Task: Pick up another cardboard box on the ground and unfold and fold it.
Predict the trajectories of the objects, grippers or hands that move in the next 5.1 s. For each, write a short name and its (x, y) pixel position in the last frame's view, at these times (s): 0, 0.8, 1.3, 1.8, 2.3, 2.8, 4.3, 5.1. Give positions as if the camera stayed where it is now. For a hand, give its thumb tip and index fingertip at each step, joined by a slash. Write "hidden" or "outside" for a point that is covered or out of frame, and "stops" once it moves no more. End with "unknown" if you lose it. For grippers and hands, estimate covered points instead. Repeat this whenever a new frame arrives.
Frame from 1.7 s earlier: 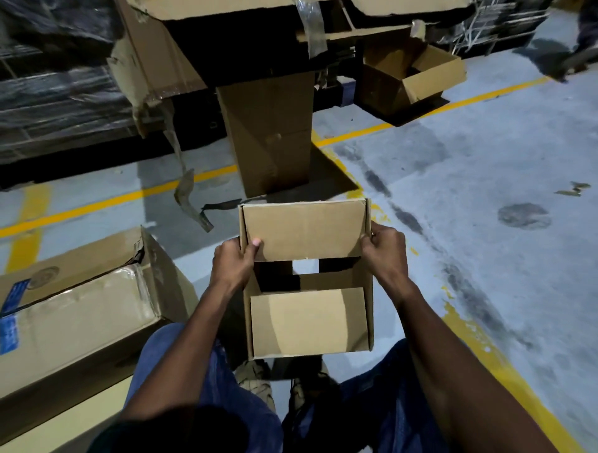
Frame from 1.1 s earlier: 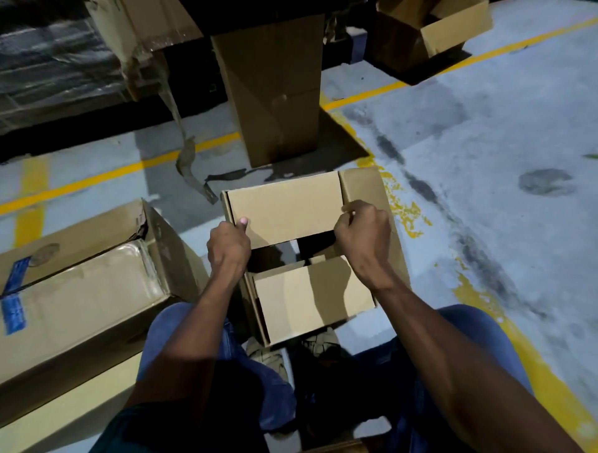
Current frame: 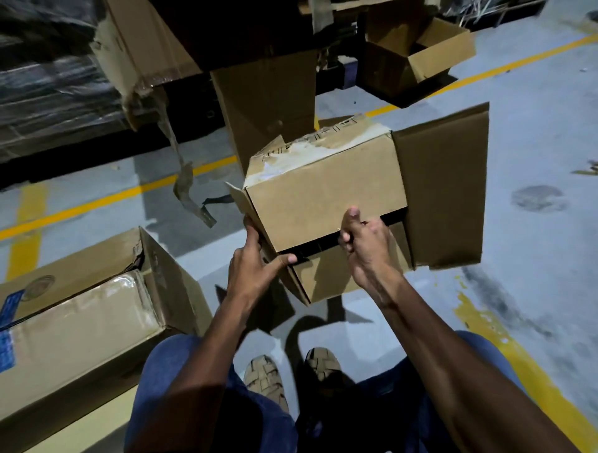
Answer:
brown cardboard box with torn white patches: (327, 210) (316, 266) (334, 282) (334, 277) (324, 273) (310, 248) (310, 237) (322, 252)
left hand: (292, 253)/(259, 221) (259, 263)/(259, 261) (276, 258)/(275, 266) (275, 244)/(279, 228) (275, 242)/(263, 217) (322, 277)/(307, 260) (241, 234)/(235, 255) (254, 244)/(255, 258)
right hand: (348, 205)/(353, 229) (321, 223)/(330, 212) (328, 254)/(346, 196) (357, 225)/(360, 195) (360, 221)/(361, 217) (382, 218)/(381, 221) (378, 230)/(390, 239) (349, 235)/(367, 214)

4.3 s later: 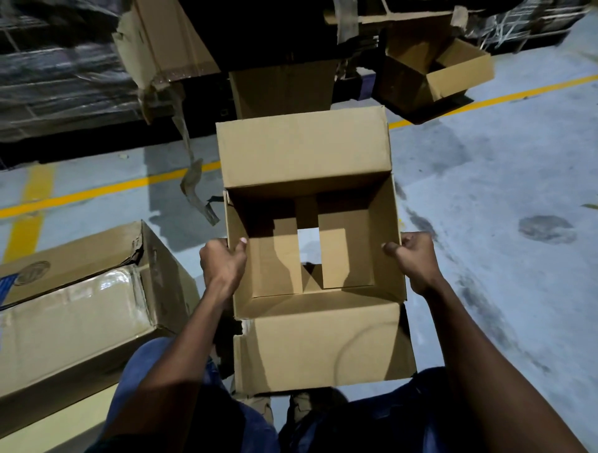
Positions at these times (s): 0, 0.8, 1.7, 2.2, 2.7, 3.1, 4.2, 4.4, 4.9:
brown cardboard box with torn white patches: (313, 248) (324, 264) (371, 268) (350, 264) (362, 265) (359, 272) (323, 269) stops
left hand: (244, 237)/(235, 259) (256, 250)/(255, 264) (290, 263)/(286, 267) (272, 262)/(270, 268) (280, 261)/(274, 268) (284, 263)/(279, 271) (262, 255)/(261, 260) (257, 258)/(254, 263) (258, 257)/(257, 262)
right hand: (383, 247)/(395, 258) (353, 249)/(373, 230) (307, 299)/(308, 287) (341, 299)/(353, 291) (305, 280)/(310, 256) (304, 297)/(295, 286) (386, 225)/(405, 208) (375, 236)/(407, 218) (363, 227)/(381, 215)

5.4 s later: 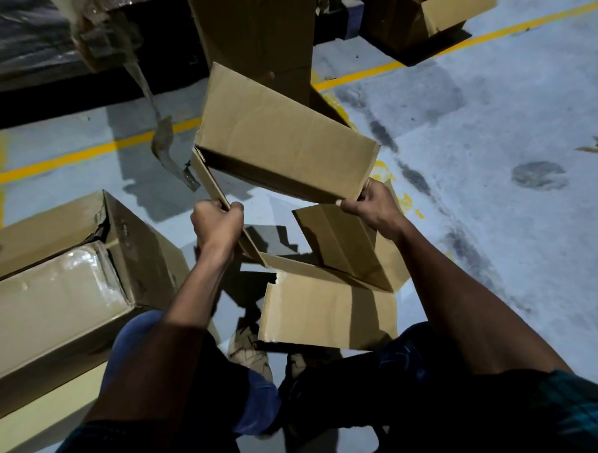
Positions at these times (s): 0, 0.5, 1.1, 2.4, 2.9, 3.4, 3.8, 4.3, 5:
brown cardboard box with torn white patches: (299, 224) (303, 214) (306, 211) (295, 243) (288, 235) (288, 236) (288, 231) (285, 225) (306, 203)
left hand: (238, 204)/(239, 215) (252, 195)/(248, 195) (253, 191)/(234, 215) (245, 214)/(244, 216) (245, 204)/(245, 209) (239, 206)/(238, 211) (248, 209)/(244, 213) (240, 189)/(264, 205) (287, 187)/(296, 202)
right hand: (335, 202)/(342, 191) (348, 202)/(346, 198) (333, 201)/(330, 183) (320, 248)/(311, 207) (345, 210)/(386, 178) (331, 195)/(348, 214) (280, 234)/(284, 206) (299, 205)/(308, 211) (327, 171)/(331, 190)

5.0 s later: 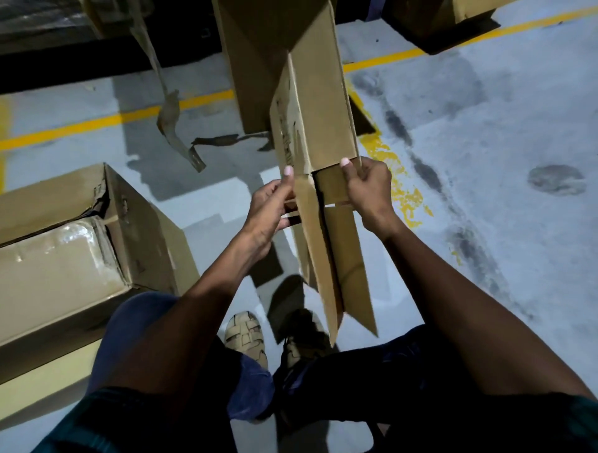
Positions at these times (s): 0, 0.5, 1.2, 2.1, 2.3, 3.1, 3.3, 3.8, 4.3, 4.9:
brown cardboard box with torn white patches: (316, 191) (316, 203) (298, 236) (314, 152) outside hidden hidden hidden hidden outside
left hand: (298, 173)/(305, 190) (319, 233)/(328, 194) (283, 228)/(298, 222) (264, 129)/(268, 118) outside unknown
right hand: (341, 158)/(343, 179) (330, 186)/(318, 190) (319, 206)/(335, 175) (359, 119)/(374, 129) unknown

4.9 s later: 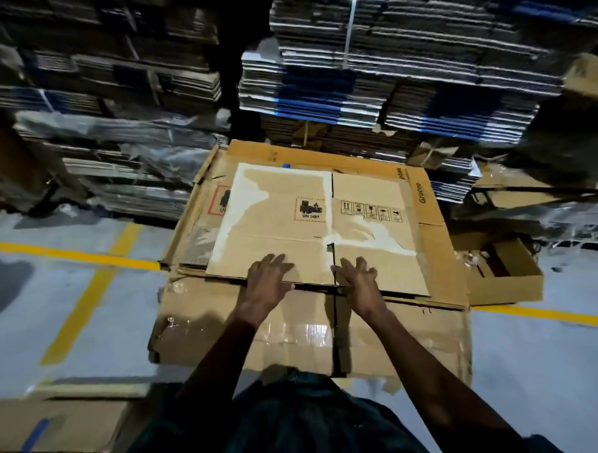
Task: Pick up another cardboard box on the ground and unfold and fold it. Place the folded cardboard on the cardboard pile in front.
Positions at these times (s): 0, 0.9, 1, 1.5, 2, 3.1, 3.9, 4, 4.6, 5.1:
brown cardboard box with blue label: (56, 428) (56, 428) (56, 428) (56, 428) (56, 428) (32, 452) outside outside outside outside
left hand: (290, 286)/(291, 263) (285, 281)/(287, 272) (280, 286)/(283, 280) (212, 354)/(216, 341) outside (99, 444)/(88, 430) outside outside outside outside
right hand: (352, 291)/(334, 270) (317, 292)/(312, 281) (310, 302)/(306, 293) (267, 356)/(267, 341) (169, 444)/(168, 423) (117, 430)/(131, 406) outside/(111, 440) outside outside outside

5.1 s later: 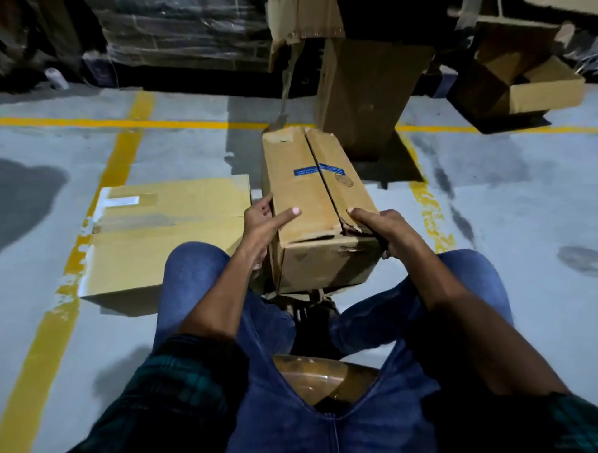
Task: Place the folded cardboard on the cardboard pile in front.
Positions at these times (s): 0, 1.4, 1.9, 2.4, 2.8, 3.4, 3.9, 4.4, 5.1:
brown cardboard box with blue label: (316, 201) (346, 217) (349, 223) (349, 227) (347, 228) (357, 218) (349, 233) (354, 212) (365, 215)
left hand: (299, 213)/(281, 198) (333, 255)/(308, 239) (336, 276)/(303, 242) (338, 280)/(307, 242) (335, 279)/(303, 243) (341, 263)/(311, 222) (296, 255)/(301, 236) (311, 225)/(309, 229) (324, 242)/(343, 214)
right hand: (349, 210)/(365, 222) (359, 247)/(370, 252) (403, 247)/(389, 270) (400, 271)/(413, 281) (371, 260)/(383, 281) (386, 256)/(384, 273) (368, 265)/(370, 274) (366, 238)/(387, 240) (337, 247)/(353, 242)

